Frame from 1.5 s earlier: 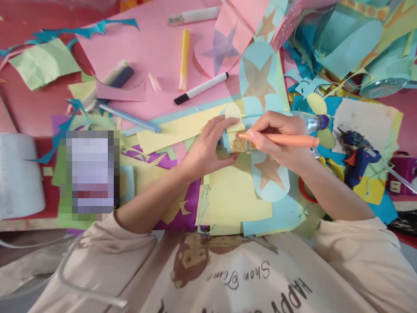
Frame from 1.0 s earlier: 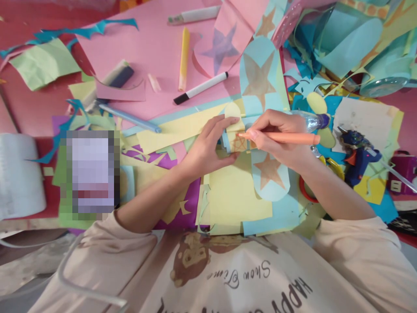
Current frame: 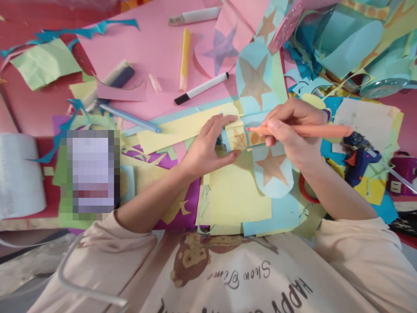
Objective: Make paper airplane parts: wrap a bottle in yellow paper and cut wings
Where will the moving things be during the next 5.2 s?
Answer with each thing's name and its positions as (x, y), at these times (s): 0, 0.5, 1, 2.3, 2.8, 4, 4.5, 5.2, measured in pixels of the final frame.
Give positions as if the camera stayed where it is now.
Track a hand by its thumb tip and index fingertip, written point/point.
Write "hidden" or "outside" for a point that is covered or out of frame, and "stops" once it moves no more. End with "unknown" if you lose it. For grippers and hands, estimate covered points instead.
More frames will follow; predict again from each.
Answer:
orange marker: (301, 130) (277, 143) (279, 144) (280, 143) (281, 139) (283, 138) (290, 134) (288, 135)
right hand: (267, 123)/(274, 138) (246, 138)/(255, 147) (248, 142)/(259, 151) (248, 139)/(261, 150) (250, 136)/(259, 146) (251, 134)/(260, 144) (256, 129)/(267, 141) (254, 130)/(266, 142)

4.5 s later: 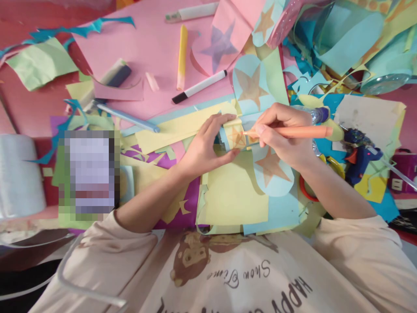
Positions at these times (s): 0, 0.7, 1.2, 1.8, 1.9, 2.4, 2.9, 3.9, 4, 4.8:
orange marker: (289, 132) (287, 133) (288, 133) (275, 144) (275, 144) (274, 144) (272, 144) (274, 144) stops
right hand: (255, 127)/(265, 140) (253, 128)/(265, 141) (255, 128)/(266, 140) (242, 141)/(252, 150) (243, 141)/(252, 150) (243, 139)/(252, 148) (240, 141)/(250, 150) (243, 139)/(255, 149) stops

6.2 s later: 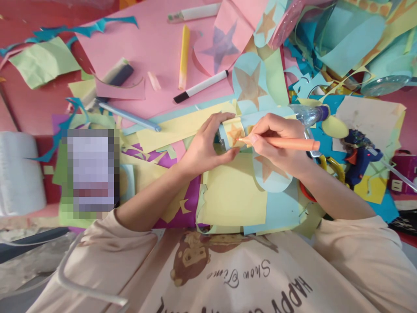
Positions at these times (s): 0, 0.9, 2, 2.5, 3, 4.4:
orange marker: (280, 143) (286, 138) (285, 136) (287, 135) (288, 135) (289, 158)
bottle airplane with blue star wings: (265, 123) (264, 124) (264, 124) (264, 124) (264, 123) (251, 87)
left hand: (240, 152)/(236, 117) (241, 151)/(236, 118) (240, 152)/(237, 118) (241, 152)/(237, 118) (240, 152)/(237, 118) (225, 143)/(198, 96)
right hand: (247, 138)/(262, 148) (253, 134)/(270, 147) (253, 133)/(270, 145) (253, 132)/(272, 145) (254, 132)/(272, 145) (257, 159)/(278, 115)

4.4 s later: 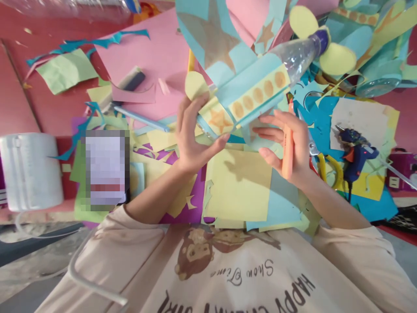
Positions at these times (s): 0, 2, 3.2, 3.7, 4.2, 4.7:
orange marker: (287, 152) (297, 133) (289, 120) (310, 135) (291, 142) (291, 143)
bottle airplane with blue star wings: (253, 90) (232, 129) (220, 137) stops
right hand: (259, 155)/(276, 114) (270, 138)/(278, 115) (271, 119)/(277, 103) (281, 134)/(276, 126) (266, 140)/(262, 137) (266, 140)/(262, 140)

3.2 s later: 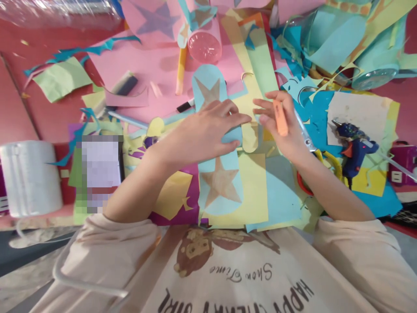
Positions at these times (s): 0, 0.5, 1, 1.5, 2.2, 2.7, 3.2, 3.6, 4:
orange marker: (280, 117) (300, 131) (283, 139) (282, 140) (296, 136) (296, 141) (293, 142) (291, 137) (288, 145)
left hand: (237, 138)/(251, 123) (237, 141)/(250, 121) (239, 140)/(249, 121) (238, 140)/(250, 120) (239, 140)/(250, 121) (238, 139)/(250, 120) (237, 139)/(249, 119) (235, 136)/(246, 116) (233, 136)/(243, 117)
right hand: (262, 117)/(268, 100) (272, 132)/(267, 123) (258, 139)/(254, 135) (257, 139)/(254, 138) (269, 133)/(268, 136) (268, 136)/(265, 139) (266, 138)/(261, 134) (272, 130)/(272, 119) (268, 135)/(267, 135)

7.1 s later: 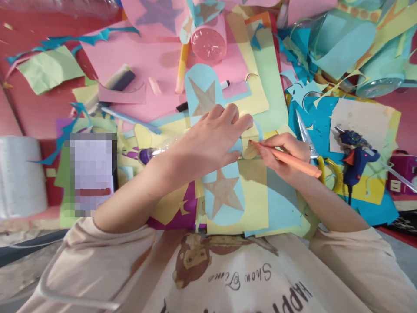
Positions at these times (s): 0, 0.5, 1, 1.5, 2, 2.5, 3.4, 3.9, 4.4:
orange marker: (286, 157) (283, 161) (280, 164) (290, 158) (286, 158) (289, 160) (280, 164) (282, 163) (287, 160)
left hand: (235, 149)/(246, 132) (234, 147)/(246, 130) (236, 145)/(246, 127) (235, 147)/(245, 130) (233, 147)/(244, 129) (233, 142)/(245, 121) (235, 144)/(245, 126) (233, 143)/(246, 123) (233, 141)/(244, 121)
right hand: (259, 150)/(262, 152) (256, 154)/(258, 157) (254, 155)/(256, 161) (264, 149)/(265, 153) (260, 148)/(263, 152) (262, 148)/(267, 156) (255, 155)/(254, 156) (255, 153)/(256, 156) (261, 150)/(267, 158)

